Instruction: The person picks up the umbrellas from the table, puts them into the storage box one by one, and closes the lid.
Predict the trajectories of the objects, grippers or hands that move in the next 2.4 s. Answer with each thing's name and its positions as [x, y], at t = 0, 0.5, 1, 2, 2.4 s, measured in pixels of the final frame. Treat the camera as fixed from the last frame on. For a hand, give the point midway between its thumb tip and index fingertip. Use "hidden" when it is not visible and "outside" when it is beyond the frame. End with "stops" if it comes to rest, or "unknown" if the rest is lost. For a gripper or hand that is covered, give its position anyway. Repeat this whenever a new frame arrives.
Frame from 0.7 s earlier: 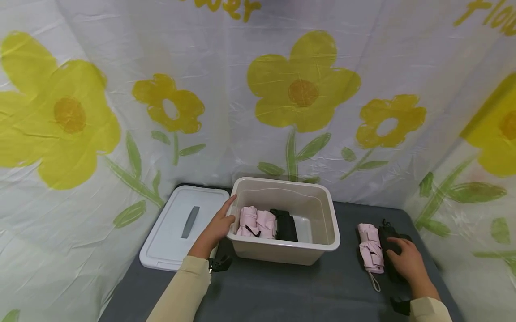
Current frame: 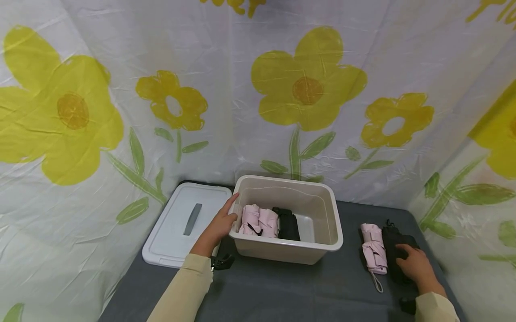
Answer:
black folded umbrella: [394, 251] [394, 251] [395, 249] [391, 240] [376, 222]
right hand: [392, 251] [385, 248] [382, 247] [390, 228] [380, 209]

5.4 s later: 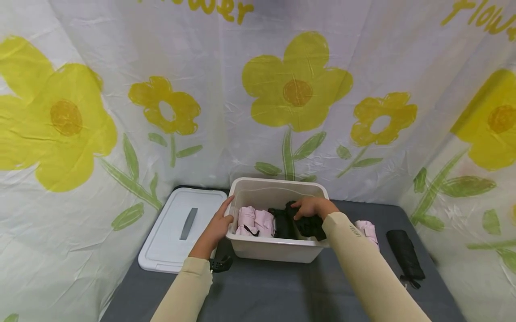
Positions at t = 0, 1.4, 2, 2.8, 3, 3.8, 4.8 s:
pink folded umbrella: [368, 234] [368, 234] [368, 234] [374, 244] [373, 244] [372, 241] [374, 240]
right hand: [287, 212] [305, 204] [348, 216] [362, 235] [361, 237] [353, 239] [360, 236]

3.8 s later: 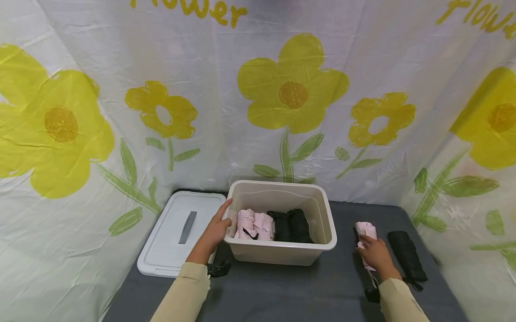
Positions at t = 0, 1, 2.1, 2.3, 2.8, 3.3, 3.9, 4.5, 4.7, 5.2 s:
pink folded umbrella: [368, 244] [371, 243] [336, 206] [326, 201] [313, 199] [304, 201] [299, 205] [294, 211] [294, 212] [291, 216]
right hand: [354, 242] [360, 238] [332, 200] [321, 196] [306, 194] [296, 197] [288, 203] [285, 208] [283, 210] [281, 215]

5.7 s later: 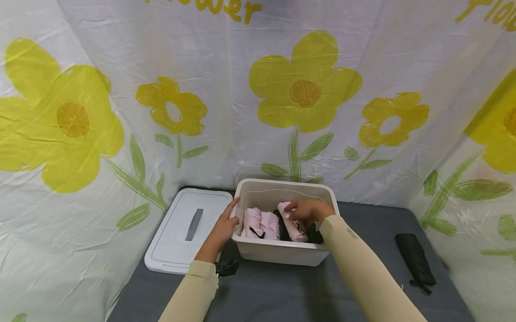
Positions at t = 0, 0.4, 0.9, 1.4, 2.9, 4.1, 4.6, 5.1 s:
right hand: [283, 214] [281, 209] [288, 210] [297, 206] [346, 215] [384, 239] [395, 248] [396, 256]

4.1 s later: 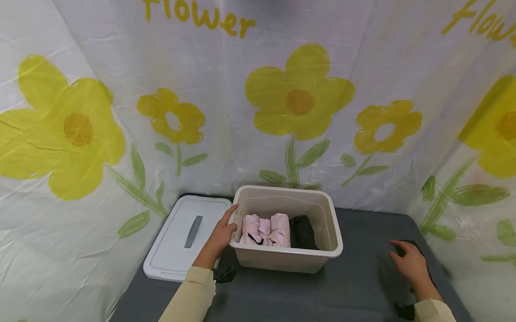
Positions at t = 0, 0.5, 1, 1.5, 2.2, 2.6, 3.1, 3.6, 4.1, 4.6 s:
black folded umbrella: [414, 250] [411, 259] [411, 259] [412, 258] [411, 259] [410, 260] [399, 256] [387, 251] [376, 242] [362, 233]
right hand: [383, 245] [394, 254] [396, 262] [398, 261] [400, 257] [397, 252] [388, 246] [378, 242] [370, 233] [360, 224]

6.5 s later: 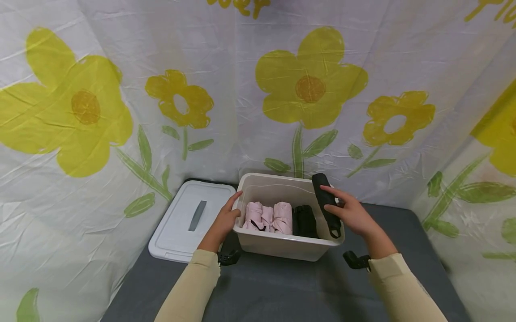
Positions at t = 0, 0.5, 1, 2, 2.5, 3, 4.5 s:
black folded umbrella: [327, 202] [317, 206] [309, 210] [303, 219] stops
left hand: [236, 201] [236, 201] [236, 201] [236, 201] [237, 202] [236, 200] [198, 206]
right hand: [317, 195] [306, 199] [299, 204] [298, 211] [299, 216] [304, 218] [311, 239]

